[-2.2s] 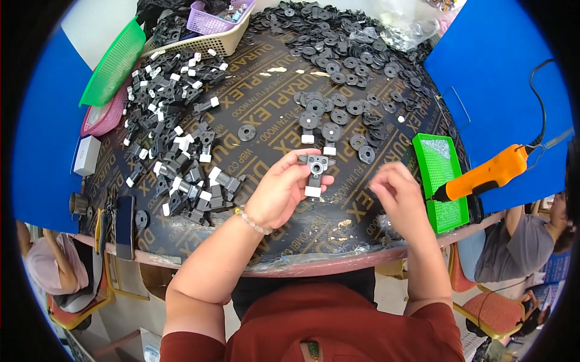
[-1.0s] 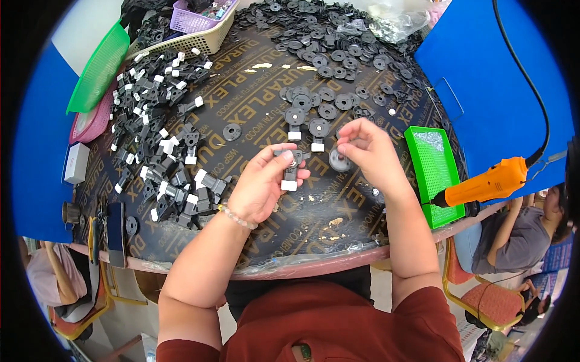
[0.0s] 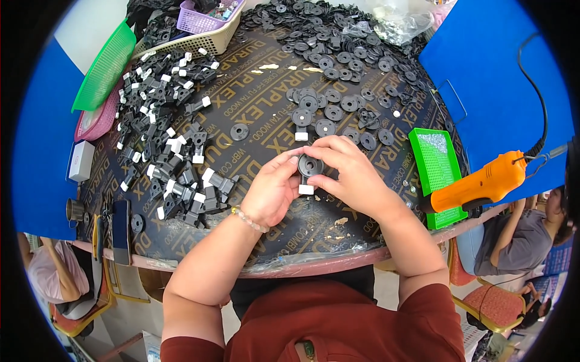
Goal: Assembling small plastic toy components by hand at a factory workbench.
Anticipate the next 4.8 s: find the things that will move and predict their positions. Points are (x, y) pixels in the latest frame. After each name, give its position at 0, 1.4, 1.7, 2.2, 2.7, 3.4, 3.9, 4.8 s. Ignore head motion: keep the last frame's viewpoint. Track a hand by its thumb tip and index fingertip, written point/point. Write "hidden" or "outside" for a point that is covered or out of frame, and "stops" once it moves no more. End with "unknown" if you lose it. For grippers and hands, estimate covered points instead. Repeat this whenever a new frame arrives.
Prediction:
black bracket with white tip: (307, 179) (276, 123) stops
black bracket with white tip: (218, 181) (231, 164) (284, 145) (308, 178) (309, 181) (299, 174) (289, 164) (295, 171)
black plastic disc: (310, 165) (278, 110) stops
black plastic disc: (368, 141) (368, 141) (368, 141) (368, 141) (362, 141) (353, 142) (330, 179) (296, 156)
left hand: (295, 158)/(309, 150) (216, 175)/(225, 159) (279, 160)/(282, 120) (307, 184)/(311, 159) (310, 183)/(313, 161) (288, 159)/(300, 152) (275, 153)/(289, 143) (283, 156)/(294, 141)
right hand: (315, 180)/(308, 151) (286, 116)/(281, 95) (373, 184)/(373, 179) (372, 187)/(373, 186) (341, 144)/(337, 139) (354, 153)/(354, 133) (341, 193)/(326, 163) (296, 172)/(293, 144)

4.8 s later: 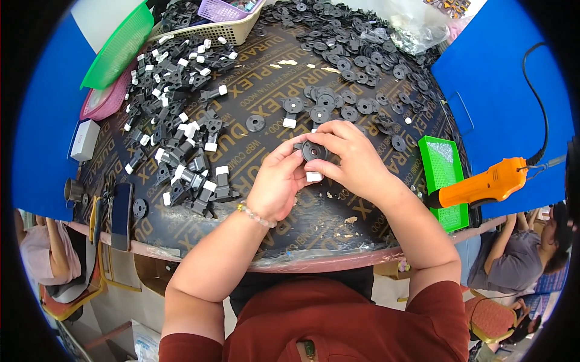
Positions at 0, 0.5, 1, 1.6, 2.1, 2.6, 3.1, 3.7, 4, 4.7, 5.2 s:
black bracket with white tip: (213, 136) (230, 130) (250, 123) (293, 151) (330, 173) (317, 155) (315, 153) (331, 176) (327, 175) (321, 167) (322, 175)
black plastic disc: (360, 134) (360, 134) (360, 134) (360, 134) (360, 134) (360, 134) (360, 134) (360, 134) (360, 134) (343, 157) (329, 159)
small metal insert: hidden hidden hidden hidden (369, 176) (345, 156) (340, 161) (334, 168) (330, 169) (322, 160) hidden
left hand: (299, 150)/(311, 138) (216, 128)/(219, 113) (248, 121)/(250, 98) (302, 146)/(297, 130) (323, 161)/(333, 148) (310, 147)/(314, 133) (308, 144)/(313, 131) (327, 165)/(335, 153) (324, 161)/(331, 153) (310, 149)/(322, 143) (313, 154)/(325, 145)
right hand: (311, 168)/(311, 140) (308, 157)/(312, 135) (396, 206)/(396, 203) (402, 201)/(404, 201) (377, 174)/(378, 174) (352, 156)/(356, 155) (361, 172)/(358, 166) (343, 165)/(341, 160) (375, 137)/(369, 123) (348, 168)/(348, 146) (332, 178)/(333, 160)

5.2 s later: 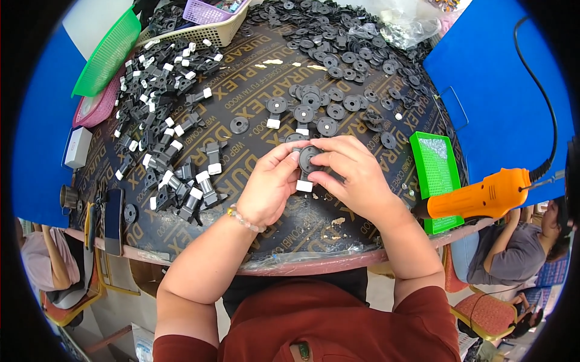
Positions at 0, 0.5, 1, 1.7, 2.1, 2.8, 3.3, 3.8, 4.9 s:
black bracket with white tip: (305, 176) (311, 180) (349, 142) stops
black bracket with white tip: (214, 157) (214, 157) (218, 148) (302, 165) (309, 174) (298, 165) (282, 148) (283, 148) (298, 171)
black plastic disc: (310, 159) (316, 165) (356, 131) stops
black plastic disc: (388, 140) (388, 140) (388, 140) (388, 140) (388, 140) (372, 133) (324, 186) (326, 190) (304, 153)
left hand: (297, 154)/(310, 145) (300, 158)/(312, 147) (223, 160)/(215, 140) (302, 154)/(309, 140) (306, 160)/(316, 151) (287, 146)/(303, 141) (270, 133)/(283, 125) (269, 133)/(281, 124) (289, 144)/(305, 139)
right hand: (316, 179)/(316, 160) (323, 177)/(315, 148) (356, 140)/(356, 122) (343, 182)/(341, 177) (341, 159)/(336, 148) (370, 143)/(371, 135) (338, 183)/(319, 174) (323, 205)/(325, 180) (314, 171)/(301, 134)

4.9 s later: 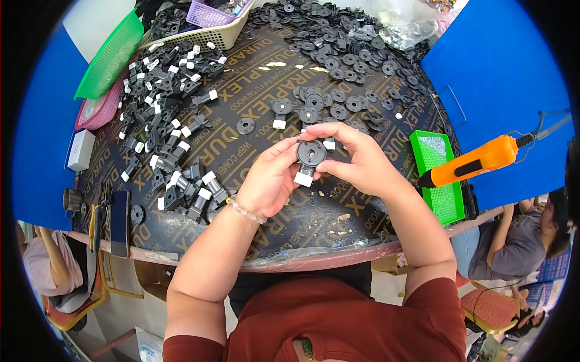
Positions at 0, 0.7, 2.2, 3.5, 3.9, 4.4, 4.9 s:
black bracket with white tip: (306, 169) (306, 171) hidden (331, 165) stops
black bracket with white tip: hidden hidden (225, 196) (309, 170) (309, 171) (296, 168) (297, 168)
black plastic disc: (311, 152) (311, 155) (334, 151) stops
black plastic disc: (246, 126) (246, 126) (246, 126) (246, 126) (246, 126) (337, 219) (335, 216)
left hand: (296, 144)/(311, 139) (295, 141)/(313, 140) (212, 198)/(228, 183) (306, 165)/(311, 147) (306, 162)/(313, 148) (301, 160)/(303, 146) (287, 150)/(303, 144)
right hand: (321, 169)/(308, 134) (321, 171)/(306, 137) (271, 147)/(259, 130) (343, 171)/(342, 169) (347, 163)/(344, 155) (338, 228)/(332, 206) (344, 220)/(338, 205)

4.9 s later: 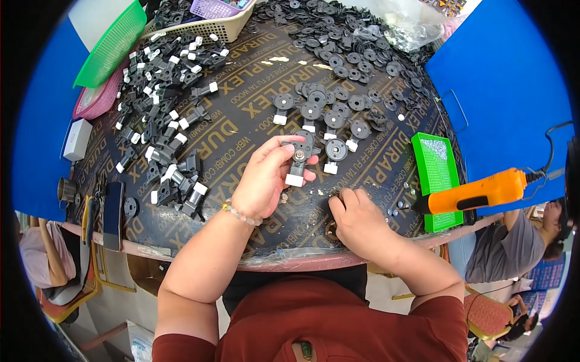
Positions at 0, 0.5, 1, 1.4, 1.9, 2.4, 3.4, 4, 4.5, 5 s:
black bracket with white tip: (297, 165) (295, 161) (299, 161) (301, 167) (276, 90) (270, 106) (262, 103) stops
black bracket with white tip: hidden hidden hidden hidden hidden hidden (283, 140) (291, 152) (313, 177) (322, 190)
black plastic disc: (333, 215) (355, 181) (316, 158) (302, 147) (279, 75) (273, 80) (263, 89) stops
small metal insert: hidden hidden hidden hidden hidden hidden hidden hidden (388, 197) (357, 185)
left hand: (288, 145)/(304, 140) (282, 144)/(300, 138) (290, 144)/(304, 136) (286, 140)/(304, 132) (256, 130)/(245, 106) (257, 136)/(248, 112) (282, 140)/(280, 116) (292, 151)/(292, 129) (316, 173)/(319, 153) (325, 191)/(331, 170)
right hand: (342, 220)/(338, 205) (355, 189)/(366, 170) (322, 178)/(316, 140) (310, 165)/(301, 131) (279, 84)/(271, 53) (250, 93)/(240, 73) (382, 205)/(383, 198) (392, 211)/(393, 209) (393, 199)/(393, 195) (365, 190)/(362, 182)

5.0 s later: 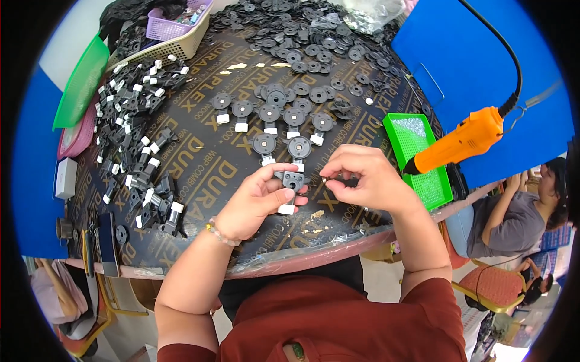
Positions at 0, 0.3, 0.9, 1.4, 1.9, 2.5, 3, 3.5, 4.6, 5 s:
black bracket with white tip: (290, 191) (288, 191) (284, 189) (283, 190) (275, 186) (271, 181) (272, 179) (272, 179) (238, 158) (239, 152)
black plastic disc: hidden hidden hidden hidden hidden (353, 95) (318, 99) (274, 158) (236, 144) (236, 137)
small metal insert: (324, 180) (294, 180) (289, 182) (288, 184) (278, 181) (275, 176) (273, 171) hidden hidden hidden
left hand: (292, 191)/(298, 169) (291, 189)/(297, 168) (287, 184)/(295, 165) (286, 183)/(295, 166) (273, 180)/(286, 163) (272, 174)/(278, 159) (265, 168)/(275, 155) (261, 161)/(274, 149) (174, 221)/(165, 210) (187, 228)/(179, 208)
right hand: (333, 185)/(328, 176) (304, 184)/(299, 176) (298, 185)/(294, 177) (300, 185)/(292, 178) (345, 165)/(345, 163) (355, 101)/(356, 102) (331, 106)/(331, 102) (285, 177)/(288, 160) (245, 154)/(232, 133) (317, 155)/(313, 143)

